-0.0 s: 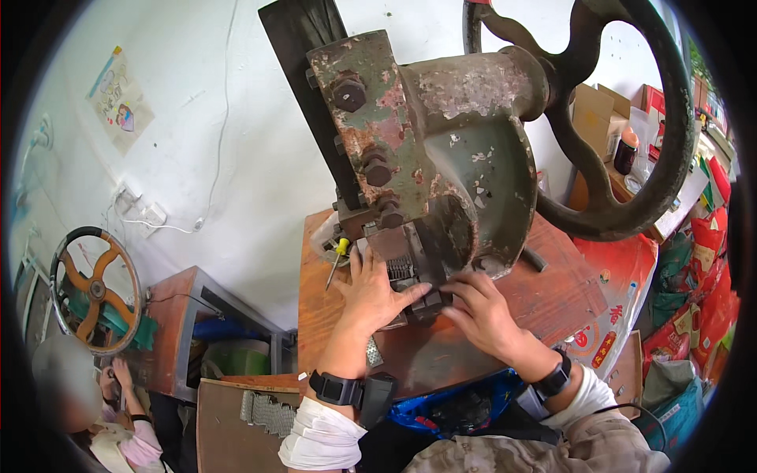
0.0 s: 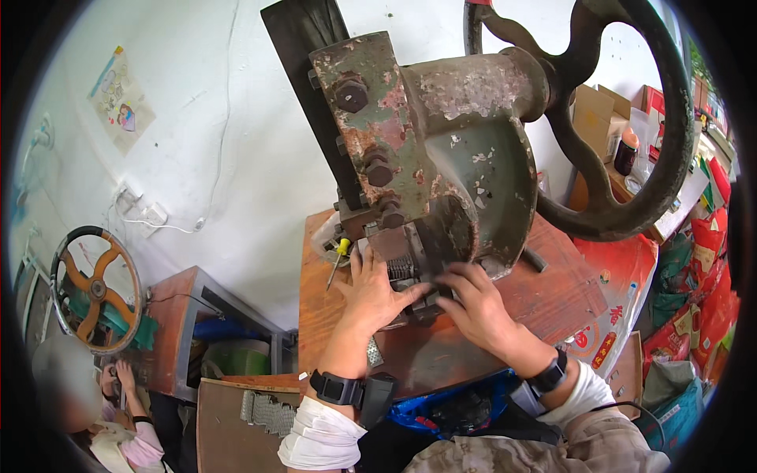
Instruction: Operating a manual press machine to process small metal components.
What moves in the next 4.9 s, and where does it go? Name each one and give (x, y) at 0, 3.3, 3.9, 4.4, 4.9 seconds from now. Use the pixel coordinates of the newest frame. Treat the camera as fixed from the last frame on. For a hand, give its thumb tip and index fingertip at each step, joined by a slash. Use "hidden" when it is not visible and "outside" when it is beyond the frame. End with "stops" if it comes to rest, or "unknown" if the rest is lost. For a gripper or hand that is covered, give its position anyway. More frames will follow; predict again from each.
bunch of metal watch band pieces: (401, 268) (348, 348) (429, 361) (439, 351) (458, 416)
large dark press handwheel: (580, 89) (571, 89) (563, 103) stops
left hand: (424, 288)/(384, 243) (361, 360)/(340, 347) (435, 376)/(401, 343) (453, 357)/(429, 343) (458, 409)/(459, 411)
right hand: (440, 306)/(445, 280) (690, 172)/(690, 154) (446, 373)/(427, 339) (472, 345)/(471, 321) (470, 350)/(467, 330)

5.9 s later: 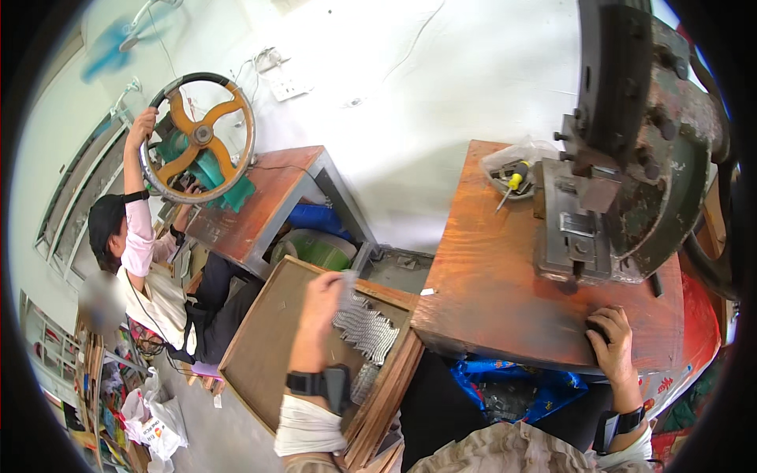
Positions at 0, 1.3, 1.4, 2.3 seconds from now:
bunch of metal watch band pieces: (351, 313) (346, 309) (345, 309) (457, 303)
left hand: (342, 282)/(347, 276) (341, 310)/(336, 296) (340, 309)/(335, 295) (451, 318)/(450, 291)
right hand: (590, 333)/(593, 319) (554, 327)/(554, 314) (554, 328)/(555, 315) (549, 339)/(553, 323)

